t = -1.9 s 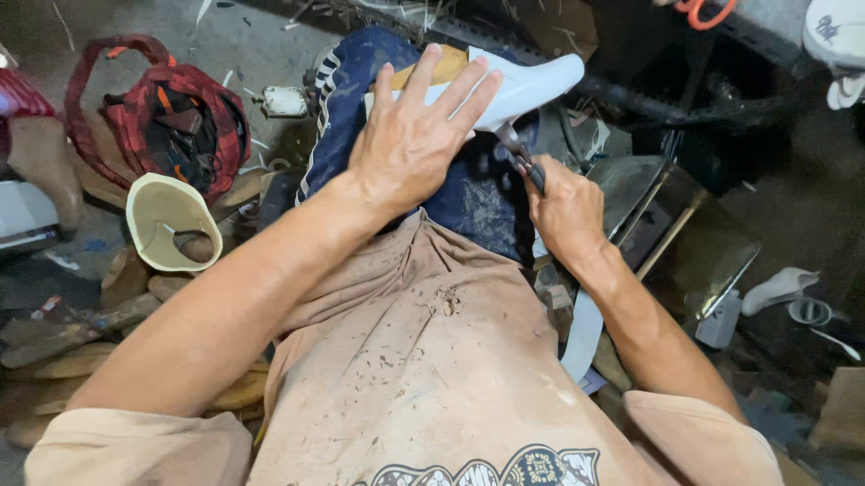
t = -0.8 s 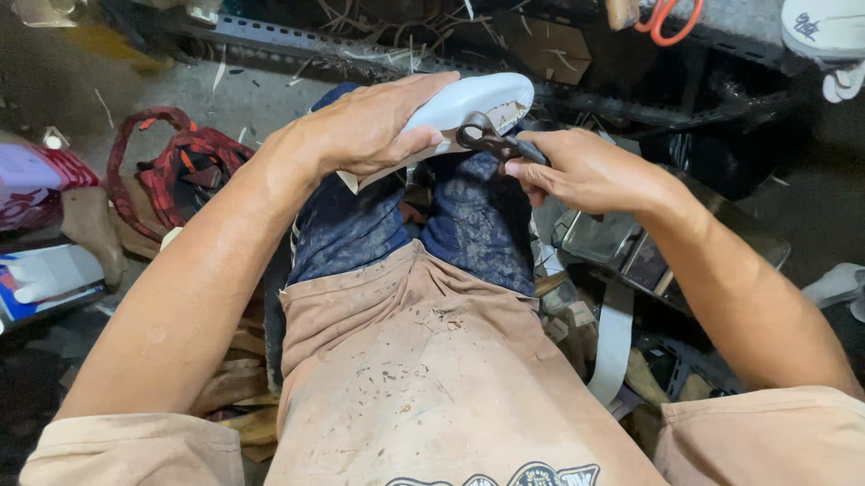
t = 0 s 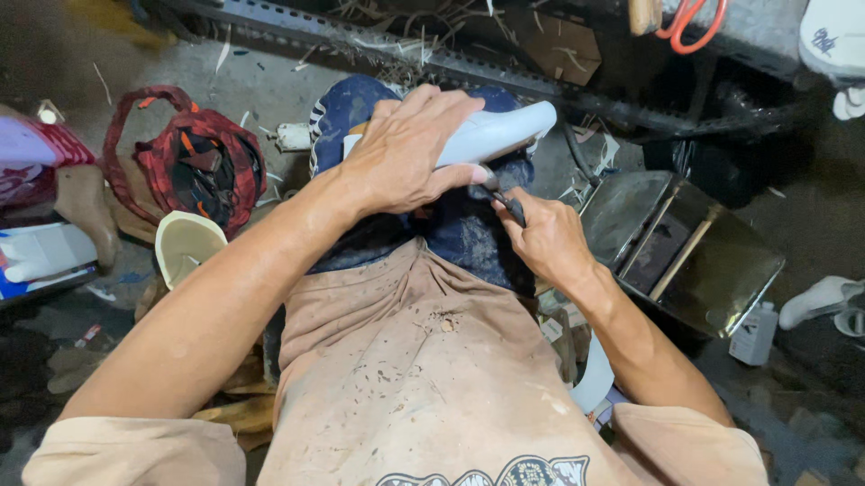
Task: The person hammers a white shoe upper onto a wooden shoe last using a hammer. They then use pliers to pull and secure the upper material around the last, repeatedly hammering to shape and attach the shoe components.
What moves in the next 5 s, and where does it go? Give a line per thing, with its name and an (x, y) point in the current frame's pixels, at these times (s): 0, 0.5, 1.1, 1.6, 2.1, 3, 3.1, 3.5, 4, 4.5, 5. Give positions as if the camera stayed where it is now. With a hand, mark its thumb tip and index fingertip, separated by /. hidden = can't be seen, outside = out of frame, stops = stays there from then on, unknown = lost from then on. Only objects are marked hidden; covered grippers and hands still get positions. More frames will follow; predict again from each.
white shoe upper on wooden last: (462, 138) (455, 144) (443, 137) (444, 136) (438, 140) (437, 144) (441, 143) (438, 145) (454, 184) (452, 162) (454, 163)
black-handled pliers: (503, 201) (489, 311) stops
wooden-handled hammer: (645, 14) outside outside (527, 148) (515, 162) (497, 175) (537, 177) (546, 174) (635, 199) (602, 202) (552, 121)
left hand: (485, 178)/(480, 106) (471, 161)/(489, 116) (472, 141)/(477, 124) (468, 145)/(477, 116) (456, 83)/(460, 99) (460, 93)/(469, 106) (461, 87)/(469, 100) (456, 88)/(469, 104) (459, 205)/(480, 135) (439, 205)/(419, 138) (448, 209)/(427, 146)
right hand: (499, 209)/(511, 209) outside (611, 5)/(597, 47) (505, 144)/(510, 142) (487, 151)/(495, 163) (468, 181)/(476, 180) (506, 178)/(507, 200) (502, 163)/(506, 210) (601, 189)/(581, 204) (571, 197)/(552, 209) (516, 134)/(538, 146)

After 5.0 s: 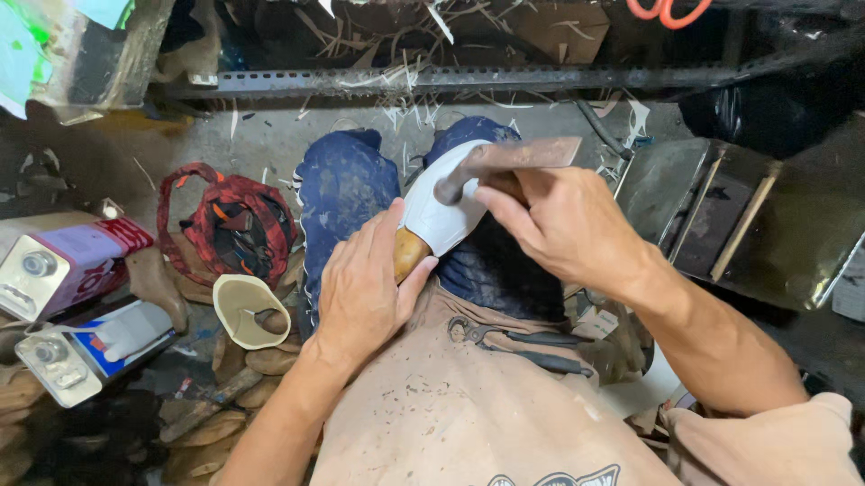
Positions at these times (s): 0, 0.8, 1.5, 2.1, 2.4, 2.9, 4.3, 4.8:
white shoe upper on wooden last: (432, 213) (436, 211) (433, 215) (434, 210) (435, 207) (435, 211) (327, 232) (385, 249)
wooden-handled hammer: (511, 169) (565, 250) (515, 180) (576, 224) (583, 239) (574, 225) (618, 2) (618, 2)
left hand: (435, 260)/(401, 202) (421, 249)/(398, 197) (431, 258)/(401, 200) (428, 251)/(400, 195) (428, 250)/(400, 193) (430, 255)/(401, 198) (246, 219)/(297, 146) (318, 221)/(383, 185)
right hand: (477, 188)/(508, 188) (527, 237)/(533, 228) (478, 188)/(504, 190) (539, 214)/(549, 200) (552, 232)/(561, 221) (538, 215)/(548, 199) (563, 122)/(557, 87) (450, 291)/(422, 261)

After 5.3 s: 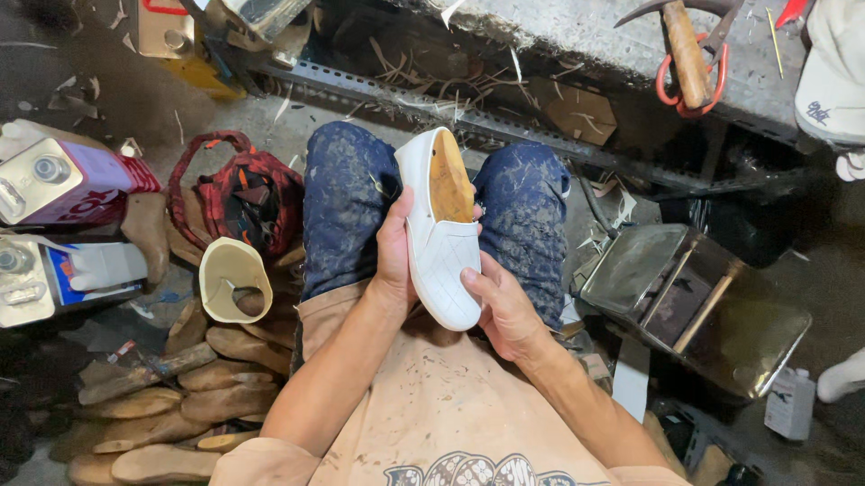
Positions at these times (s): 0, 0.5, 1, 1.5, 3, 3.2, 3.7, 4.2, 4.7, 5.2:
white shoe upper on wooden last: (439, 227) (430, 225) (430, 229) (471, 252) (465, 243) (465, 246) (487, 241) (497, 239) (461, 254) (455, 270)
black-handled pliers: (512, 338) (512, 338) (540, 347) (587, 283) (589, 275) (566, 291) (556, 249) (565, 247) (492, 185) (472, 203)
left hand: (409, 189)/(456, 179) (384, 190)/(452, 183) (375, 193)/(446, 178) (489, 245)/(460, 194) (454, 204)/(451, 193) (467, 198)/(448, 189) (505, 243)/(499, 182) (512, 253)/(518, 194) (480, 233)/(472, 184) (491, 227)/(487, 182)
right hand: (459, 268)/(452, 244) (529, 335)/(543, 339) (559, 331)/(544, 338) (565, 303)/(554, 303) (611, 306)/(558, 277) (562, 300)/(543, 285) (560, 275)/(559, 243) (602, 278)/(598, 253) (488, 198)/(496, 172) (499, 198)/(492, 183)

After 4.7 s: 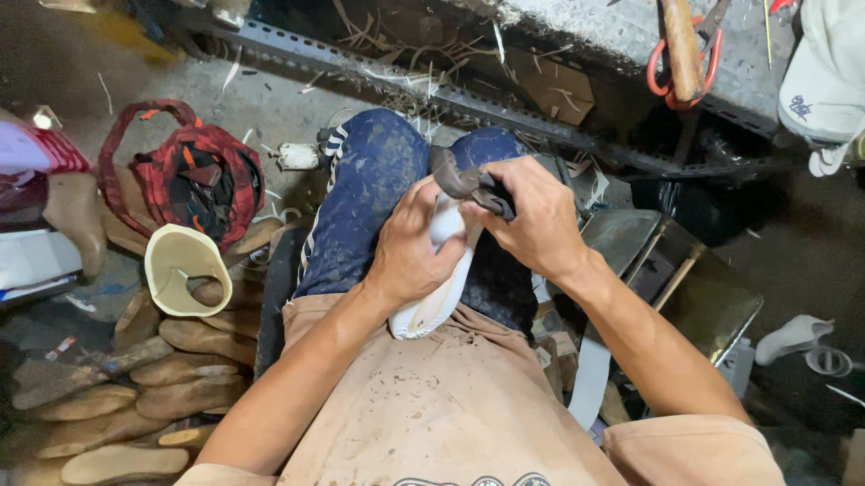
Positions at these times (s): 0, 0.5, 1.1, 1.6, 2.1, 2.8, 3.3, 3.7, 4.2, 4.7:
white shoe upper on wooden last: (439, 259) (434, 280) (440, 267) (472, 256) (491, 235) (488, 239) (483, 235) stops
black-handled pliers: (476, 190) (453, 209) (547, 213) (545, 264) (556, 256) (536, 283) (544, 260) (536, 269) (533, 277) (537, 259)
left hand: (460, 236)/(452, 183) (472, 233)/(469, 183) (444, 188)/(435, 178) (490, 255)/(491, 185) (499, 242)/(508, 196) (500, 248)/(505, 205) (495, 242)/(506, 206) (497, 241)/(502, 200) (498, 241)/(504, 206) (495, 236)/(501, 199)
right hand: (469, 201)/(479, 174) (481, 200)/(475, 186) (516, 235)/(515, 236) (554, 289)/(546, 278) (602, 264)/(583, 248) (551, 312)/(562, 293) (575, 276)/(568, 254) (556, 307)/(564, 286) (563, 315)/(561, 292) (567, 293)/(556, 272)

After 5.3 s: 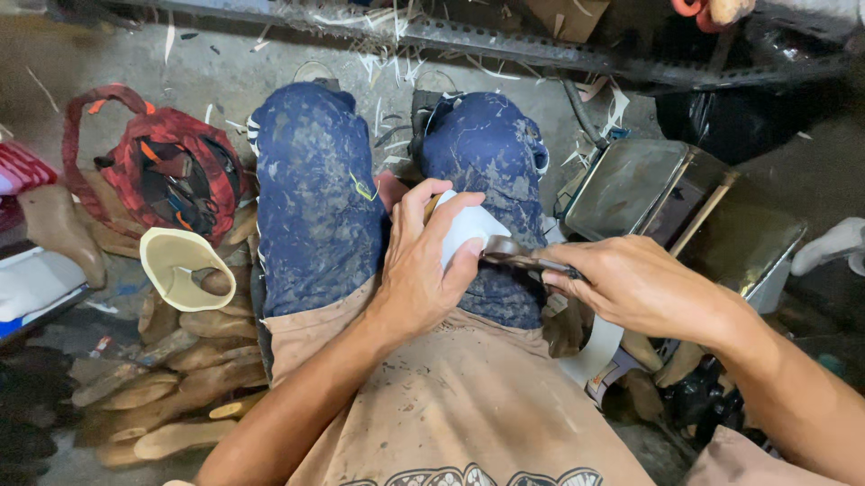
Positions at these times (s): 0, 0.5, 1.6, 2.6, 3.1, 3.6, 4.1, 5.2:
white shoe upper on wooden last: (462, 236) (467, 230) (460, 243) (443, 240) (433, 252) (426, 261) (429, 265) (430, 258)
black-handled pliers: (532, 261) (532, 260) (493, 310) (480, 334) stops
wooden-handled hammer: (727, 9) (727, 9) (727, 9) (524, 187) (546, 157) (557, 249) (519, 248) (530, 277)
left hand: (478, 246)/(480, 197) (471, 242)/(483, 202) (483, 241)/(479, 198) (472, 236)/(390, 162) (469, 236)/(370, 153) (454, 227)/(359, 150) (447, 223)/(344, 152) (452, 223)/(335, 149)
right hand: (552, 283)/(540, 269) (569, 284)/(543, 251) (489, 319)/(490, 318) (505, 225)/(508, 222) (522, 187)/(536, 228) (521, 260)/(506, 265) (487, 270)/(490, 259) (491, 267)/(511, 267)

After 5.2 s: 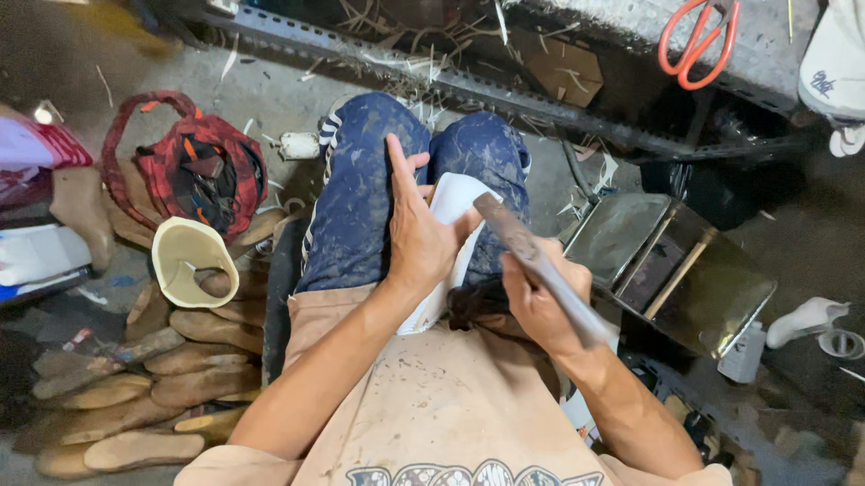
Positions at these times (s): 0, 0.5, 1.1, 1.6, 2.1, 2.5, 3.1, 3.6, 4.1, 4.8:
white shoe upper on wooden last: (451, 243) (466, 188) (446, 218) (442, 216) (439, 219) (437, 215) (459, 200) (459, 216) (470, 203) (481, 193)
wooden-handled hammer: (538, 267) (615, 224) (563, 234) (657, 238) (558, 240) (575, 235) (618, 276) (610, 272) (659, 191) (682, 172)
left hand: (474, 215)/(386, 138) (513, 214)/(470, 119) (475, 239)/(456, 170) (466, 248)/(452, 173) (473, 244)/(453, 172) (472, 239)/(454, 170) (471, 225)/(463, 170) (475, 233)/(462, 176) (483, 232)/(471, 154) (517, 207)/(462, 120)
right hand: (507, 251)/(524, 253) (593, 238)/(596, 225) (536, 228)/(541, 227) (613, 219)/(619, 197) (527, 234)/(532, 226) (545, 232)/(548, 227) (591, 260)/(582, 262) (573, 254)/(579, 245) (629, 179)/(627, 179) (648, 165)/(638, 204)

